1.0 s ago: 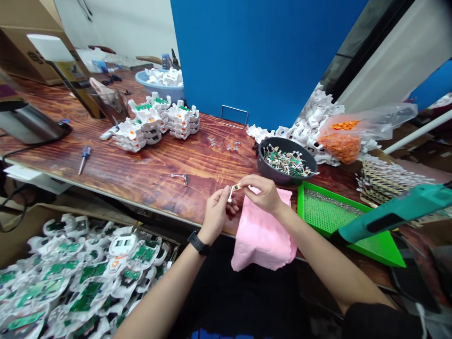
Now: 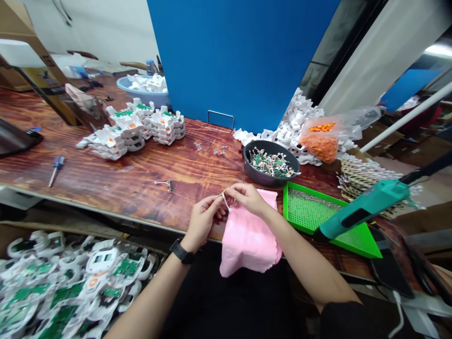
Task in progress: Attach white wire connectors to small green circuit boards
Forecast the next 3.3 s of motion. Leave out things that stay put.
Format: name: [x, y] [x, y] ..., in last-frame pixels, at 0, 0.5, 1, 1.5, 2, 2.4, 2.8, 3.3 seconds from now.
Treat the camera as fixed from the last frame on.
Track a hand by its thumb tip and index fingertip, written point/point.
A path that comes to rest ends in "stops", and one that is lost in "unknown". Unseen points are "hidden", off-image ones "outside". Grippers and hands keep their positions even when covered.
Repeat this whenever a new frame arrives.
small green circuit board with white wire: [169, 186] [169, 186] [186, 191] [203, 198] [224, 205] [216, 196] [214, 203] [214, 204]
left hand: [223, 200]/[226, 204] [223, 200]/[226, 208] [193, 190]/[182, 188] [209, 208]/[211, 214] [216, 205]/[220, 206] [214, 204]/[213, 197] [211, 208]/[212, 205] [212, 207]/[213, 208]
right hand: [227, 191]/[226, 198] [226, 193]/[225, 200] [253, 168]/[247, 170] [226, 190]/[221, 196] [224, 204]/[225, 208] [222, 200]/[223, 202] [221, 211]/[215, 203] [219, 205]/[215, 206]

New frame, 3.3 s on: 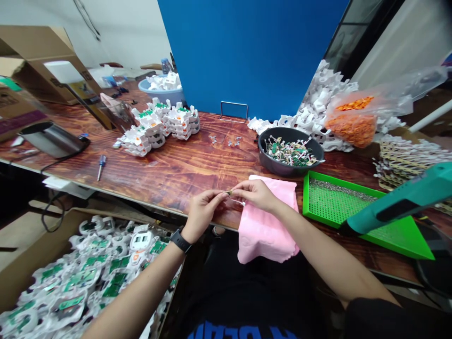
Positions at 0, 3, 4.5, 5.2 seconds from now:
left hand: [226, 196]/[228, 196] [226, 177]/[219, 154] [232, 188]/[225, 169] [232, 188]/[226, 169]
right hand: [233, 194]/[230, 195] outside outside [426, 134]/[421, 135]

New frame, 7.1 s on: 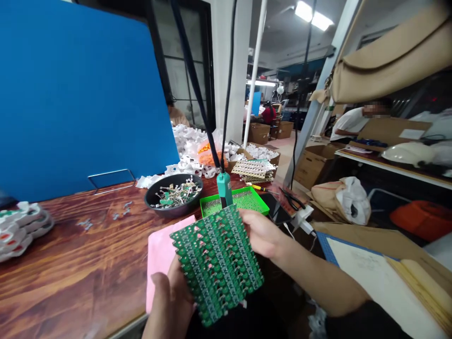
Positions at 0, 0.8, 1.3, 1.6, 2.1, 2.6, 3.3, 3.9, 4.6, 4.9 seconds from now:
green circuit board panel: [218, 264] [177, 272] [159, 276] [154, 277] [133, 278] [149, 261] [94, 296] [106, 294] outside outside
black needle-nose pliers: [292, 200] [285, 196] [292, 207] [244, 259] [203, 299] [211, 301] [177, 308] [173, 304] outside [104, 333]
narrow green circuit board strip: hidden hidden hidden hidden hidden hidden hidden hidden [36, 319] [67, 293]
right hand: [231, 210]/[234, 214] [285, 201]/[288, 198] [296, 208]/[294, 211] [263, 281]/[257, 282] [221, 326]/[213, 332] [223, 322]/[214, 321] [193, 335]/[176, 319] [176, 330]/[178, 326] outside outside

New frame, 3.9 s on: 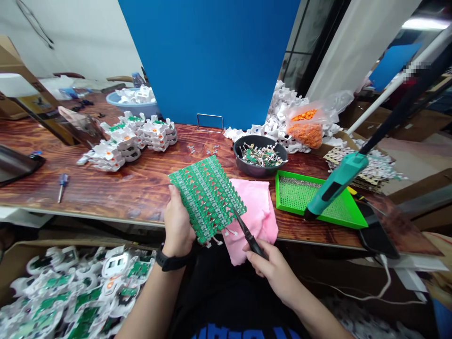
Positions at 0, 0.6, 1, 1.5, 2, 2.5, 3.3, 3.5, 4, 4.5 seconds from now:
green circuit board panel: [207, 198] [166, 201] [154, 200] [169, 200] [174, 200] [172, 197] [162, 201] [162, 201] [144, 196] [142, 200]
black needle-nose pliers: [249, 237] [214, 231] [211, 222] [212, 243] [211, 239] [209, 236] [218, 217] [215, 222] [206, 251] [209, 250]
narrow green circuit board strip: hidden [181, 189] [195, 184] stops
left hand: [173, 186]/[187, 187] [134, 189]/[152, 189] [121, 190]/[141, 185] [135, 189]/[155, 186] [140, 188]/[164, 191] [143, 182]/[166, 192] [133, 187]/[160, 190] [140, 183]/[161, 189] [111, 188]/[141, 187] [112, 189]/[145, 191]
right hand: [247, 255]/[245, 252] [223, 248]/[213, 244] [222, 249]/[204, 235] [224, 274]/[206, 252] [208, 250]/[210, 251] [207, 250]/[207, 247] [222, 236]/[211, 222] [226, 237]/[209, 222] [222, 281]/[200, 263] [226, 276]/[201, 265]

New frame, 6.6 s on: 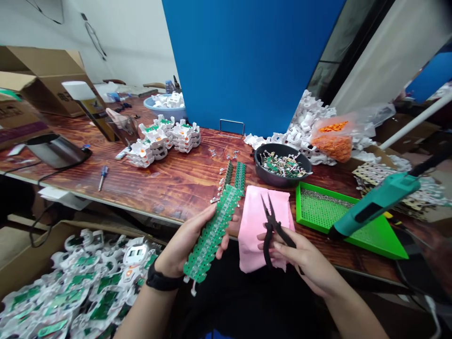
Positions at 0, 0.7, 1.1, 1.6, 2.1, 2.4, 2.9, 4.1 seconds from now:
green circuit board panel: [213, 233] [216, 241] [218, 243] [239, 212] [238, 213] [233, 214] [224, 207] [226, 211]
black needle-nose pliers: [273, 226] [274, 237] [275, 237] [284, 230] [281, 231] [277, 229] [289, 185] [266, 229]
left hand: [215, 210]/[233, 215] [227, 224]/[235, 210] [231, 233]/[240, 218] [235, 232]/[223, 198] [232, 228]/[225, 207] [230, 227]/[225, 207] [220, 219]/[214, 200] [222, 223]/[218, 203]
right hand: [273, 241]/[263, 231] [280, 250]/[268, 236] [279, 250]/[271, 244] [279, 239]/[279, 243] [275, 241]/[277, 246] [275, 253]/[273, 251] [293, 197]/[277, 186] [265, 241]/[261, 241]

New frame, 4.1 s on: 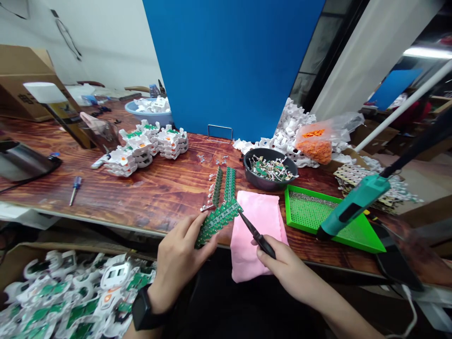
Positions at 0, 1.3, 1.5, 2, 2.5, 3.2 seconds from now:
black needle-nose pliers: [258, 236] [253, 242] [254, 241] [254, 237] [266, 214] [254, 243]
right hand: [258, 249]/[254, 250] [253, 259]/[248, 259] [253, 255]/[251, 257] [255, 254]/[253, 260] [265, 218]/[257, 217] [253, 253]/[253, 257]

